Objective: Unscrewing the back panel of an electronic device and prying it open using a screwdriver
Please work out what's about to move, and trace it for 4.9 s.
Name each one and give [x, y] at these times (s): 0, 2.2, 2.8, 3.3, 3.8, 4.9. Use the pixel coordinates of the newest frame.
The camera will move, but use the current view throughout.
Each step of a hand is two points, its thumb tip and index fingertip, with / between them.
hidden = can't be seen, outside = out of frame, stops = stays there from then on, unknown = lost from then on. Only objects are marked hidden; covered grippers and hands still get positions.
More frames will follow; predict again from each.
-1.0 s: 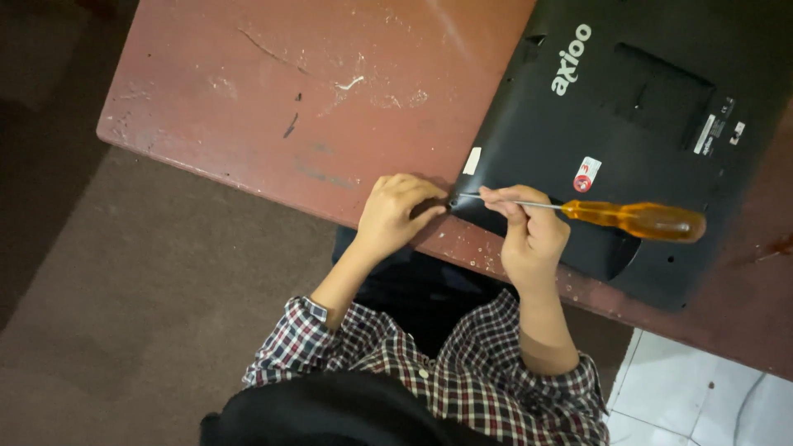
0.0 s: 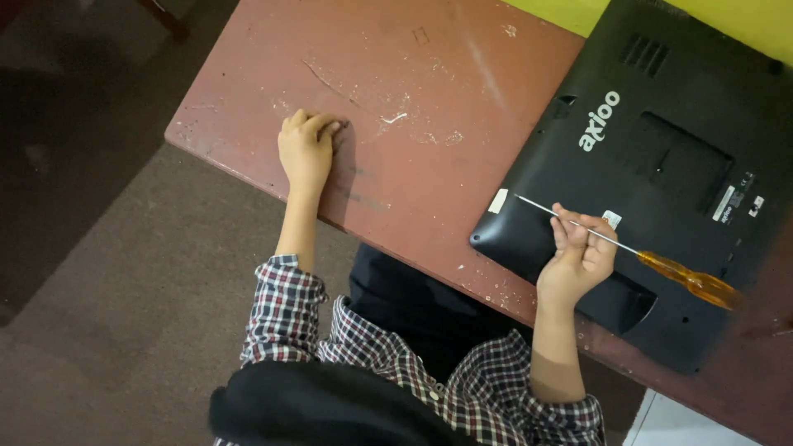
black Axioo device: [650, 180] [593, 183] [557, 176] [572, 178] [599, 165] [581, 197]
long orange-handled screwdriver: [650, 259] hidden [755, 293] [792, 226] [781, 177] [724, 92]
left hand: [337, 124]/[333, 122] [497, 195]/[480, 162] [449, 307]/[444, 194] [526, 264]/[533, 259] [455, 62]/[445, 47] [437, 297]/[416, 241]

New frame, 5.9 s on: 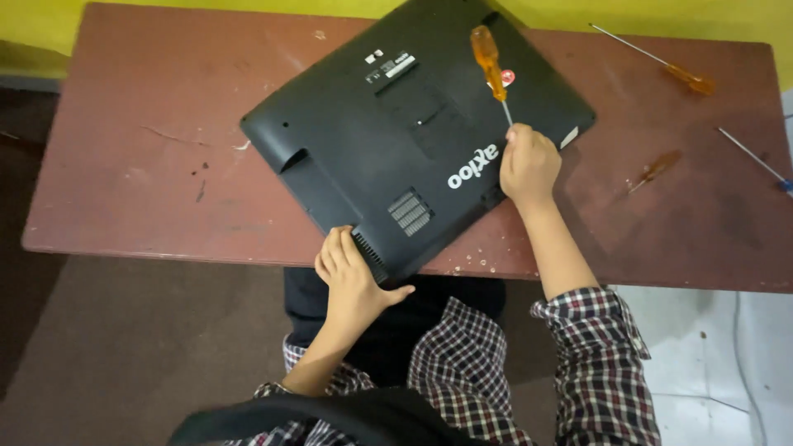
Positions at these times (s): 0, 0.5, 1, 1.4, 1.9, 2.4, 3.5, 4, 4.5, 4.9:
black Axioo device: [419, 130] [421, 132] [416, 159] [403, 170] [413, 147] stops
long orange-handled screwdriver: [498, 90] [552, 52] [592, 283] [539, 301] [495, 306] [507, 297] [516, 302] [503, 313] [508, 313] [519, 305]
left hand: [409, 293]/[348, 228] [440, 306]/[409, 237] [438, 304]/[411, 239] [440, 296]/[412, 235] [488, 314]/[499, 290] [494, 303]/[508, 278] [500, 328]/[510, 291] [507, 339]/[503, 303] [502, 332]/[502, 298] [491, 317]/[510, 299]
right hand: [513, 134]/[512, 136] [554, 100]/[548, 108] [527, 281]/[512, 285] [488, 290]/[482, 295] [471, 304]/[466, 297] [481, 306]/[482, 304] [485, 302]/[491, 302] [470, 301]/[461, 305] [476, 307]/[471, 304] [464, 298]/[461, 292]

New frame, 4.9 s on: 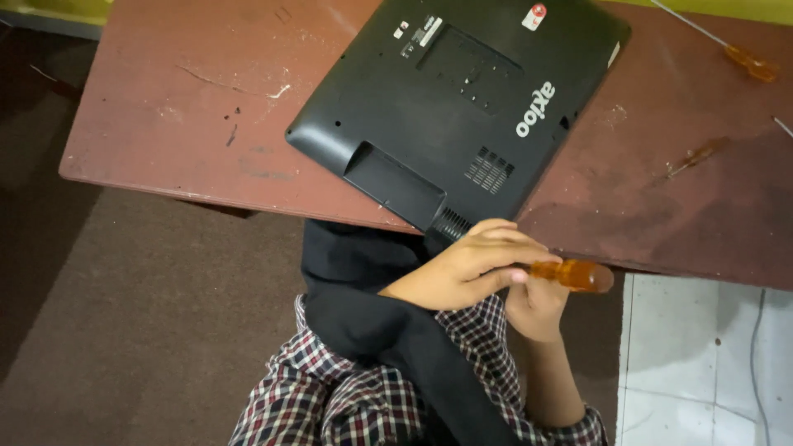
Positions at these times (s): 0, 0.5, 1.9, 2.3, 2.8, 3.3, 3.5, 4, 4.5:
long orange-handled screwdriver: [555, 271] [552, 257] [608, 253] [561, 193] [549, 179] [551, 175] [504, 196] [470, 172] [445, 189]
small black screw: hidden hidden [457, 243] [231, 136] [238, 121] [234, 117] stops
left hand: [529, 276]/[551, 259] [538, 272]/[556, 234] [456, 238]/[450, 237] [237, 137]/[235, 137] [233, 127]/[232, 124] [238, 143]/[244, 119] [330, 173]/[340, 162] [368, 197]/[383, 189] [372, 199]/[381, 189]
right hand: [493, 265]/[491, 258] [511, 266]/[506, 259] [527, 244]/[523, 244] [495, 194]/[493, 193] [490, 188]/[491, 189] [483, 188]/[485, 189] [442, 196]/[434, 197] [418, 192]/[410, 193] [401, 194]/[397, 200]

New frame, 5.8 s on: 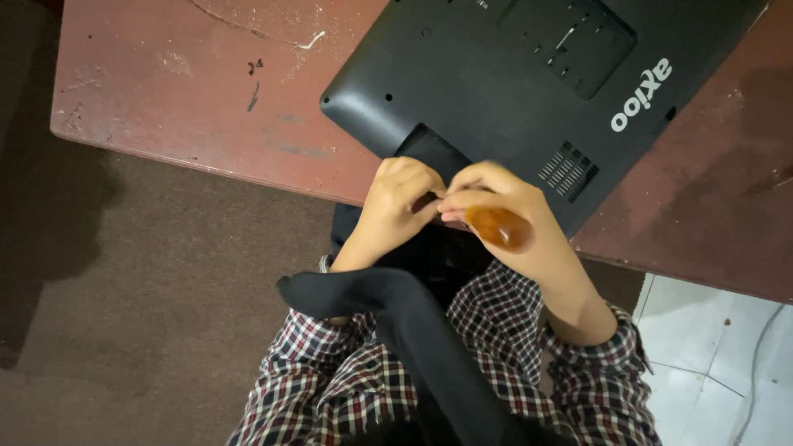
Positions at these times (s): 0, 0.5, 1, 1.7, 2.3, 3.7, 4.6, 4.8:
black Axioo device: [533, 81] [533, 81] [533, 81] [533, 81] [533, 81] [533, 81] [559, 64] [573, 64]
long orange-handled screwdriver: [489, 222] [509, 216] [537, 221] [544, 190] [527, 200] [595, 175] [628, 282] [623, 296]
small black screw: hidden hidden hidden hidden [437, 194] [259, 51] [256, 64] hidden
left hand: [450, 200]/[444, 195] [449, 206]/[439, 198] [455, 202]/[443, 202] [443, 202]/[442, 190] [428, 201]/[426, 184] [253, 52]/[257, 55] [394, 70]/[364, 25] [395, 92]/[366, 49]
right hand: [437, 225]/[440, 203] [451, 214]/[445, 201] [460, 209]/[463, 193] [481, 189]/[464, 196] [457, 201]/[458, 196] [512, 157]/[515, 155] [553, 233]/[552, 226] [545, 260]/[534, 253]

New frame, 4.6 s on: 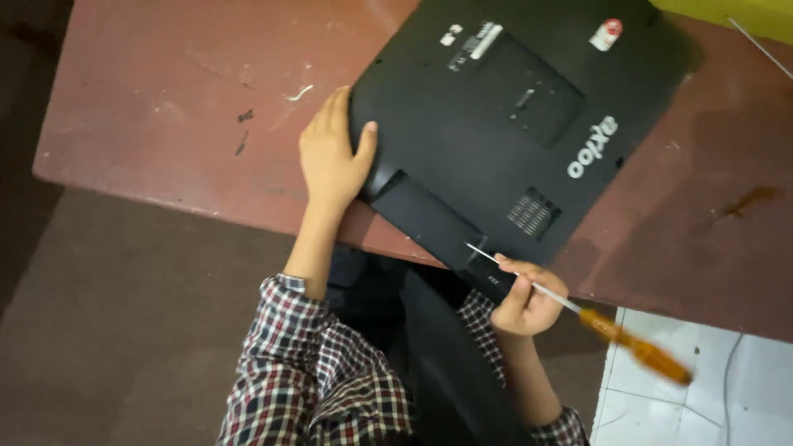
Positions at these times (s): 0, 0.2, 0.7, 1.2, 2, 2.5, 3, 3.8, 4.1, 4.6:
black Axioo device: [520, 124] [527, 125] [542, 120] [529, 156] stops
long orange-handled screwdriver: [592, 320] [589, 333] [686, 273] [554, 216] [388, 237] [416, 302] [447, 275] [443, 283] [437, 290] [454, 277]
left hand: [375, 125]/[348, 86] [376, 144]/[349, 106] [430, 207]/[388, 159] [325, 214]/[335, 181] [369, 242]/[378, 211] [403, 293]/[440, 277] [443, 308]/[444, 257] [439, 294]/[436, 262] [423, 287]/[447, 261] [437, 284]/[459, 266]
right hand: [522, 274]/[522, 267] [517, 299]/[507, 292] [607, 251]/[597, 253] [474, 211]/[469, 213] [399, 245]/[391, 234] [382, 299]/[378, 252] [444, 302]/[460, 277] [431, 332]/[459, 262] [461, 318]/[440, 267] [474, 313]/[471, 256]

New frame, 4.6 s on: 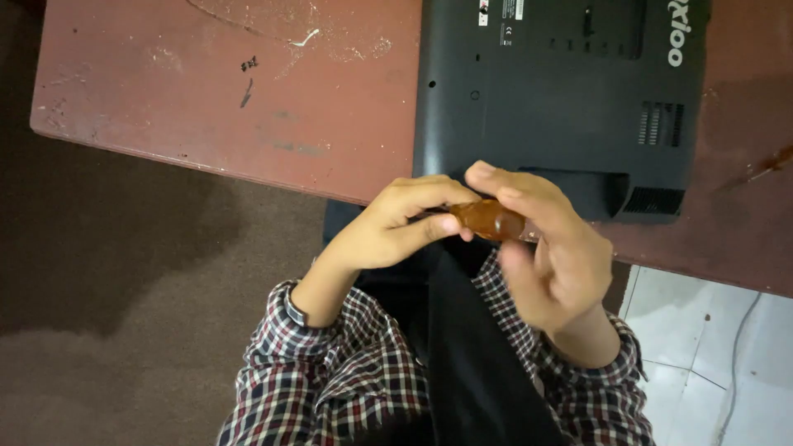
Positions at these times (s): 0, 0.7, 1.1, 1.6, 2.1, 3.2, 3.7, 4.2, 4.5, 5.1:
long orange-handled screwdriver: [481, 218] [485, 242] [477, 239] [467, 241] [476, 252] [540, 216] [588, 173] [580, 154] [579, 153] [574, 150]
small black screw: hidden hidden hidden hidden hidden [406, 193] [243, 59] hidden hidden hidden
cluster of small black screws: [249, 63] [249, 63] [249, 63] [249, 63] [249, 63] [249, 63] [249, 63] [272, 62] [313, 79] [323, 91]
left hand: [461, 227]/[483, 211] [453, 236]/[485, 222] [445, 237]/[484, 208] [447, 241]/[464, 225] [465, 257]/[461, 216] [398, 193]/[403, 192] [231, 69]/[242, 54] [265, 84]/[281, 54] [301, 95]/[320, 74] [249, 87]/[256, 66]
right hand: [504, 252]/[502, 191] [473, 269]/[510, 196] [471, 262]/[486, 219] [488, 270]/[475, 230] [478, 303]/[501, 234] [584, 229]/[687, 223] [631, 174]/[710, 172] [624, 154]/[676, 143] [620, 151]/[665, 139] [616, 146]/[659, 133]

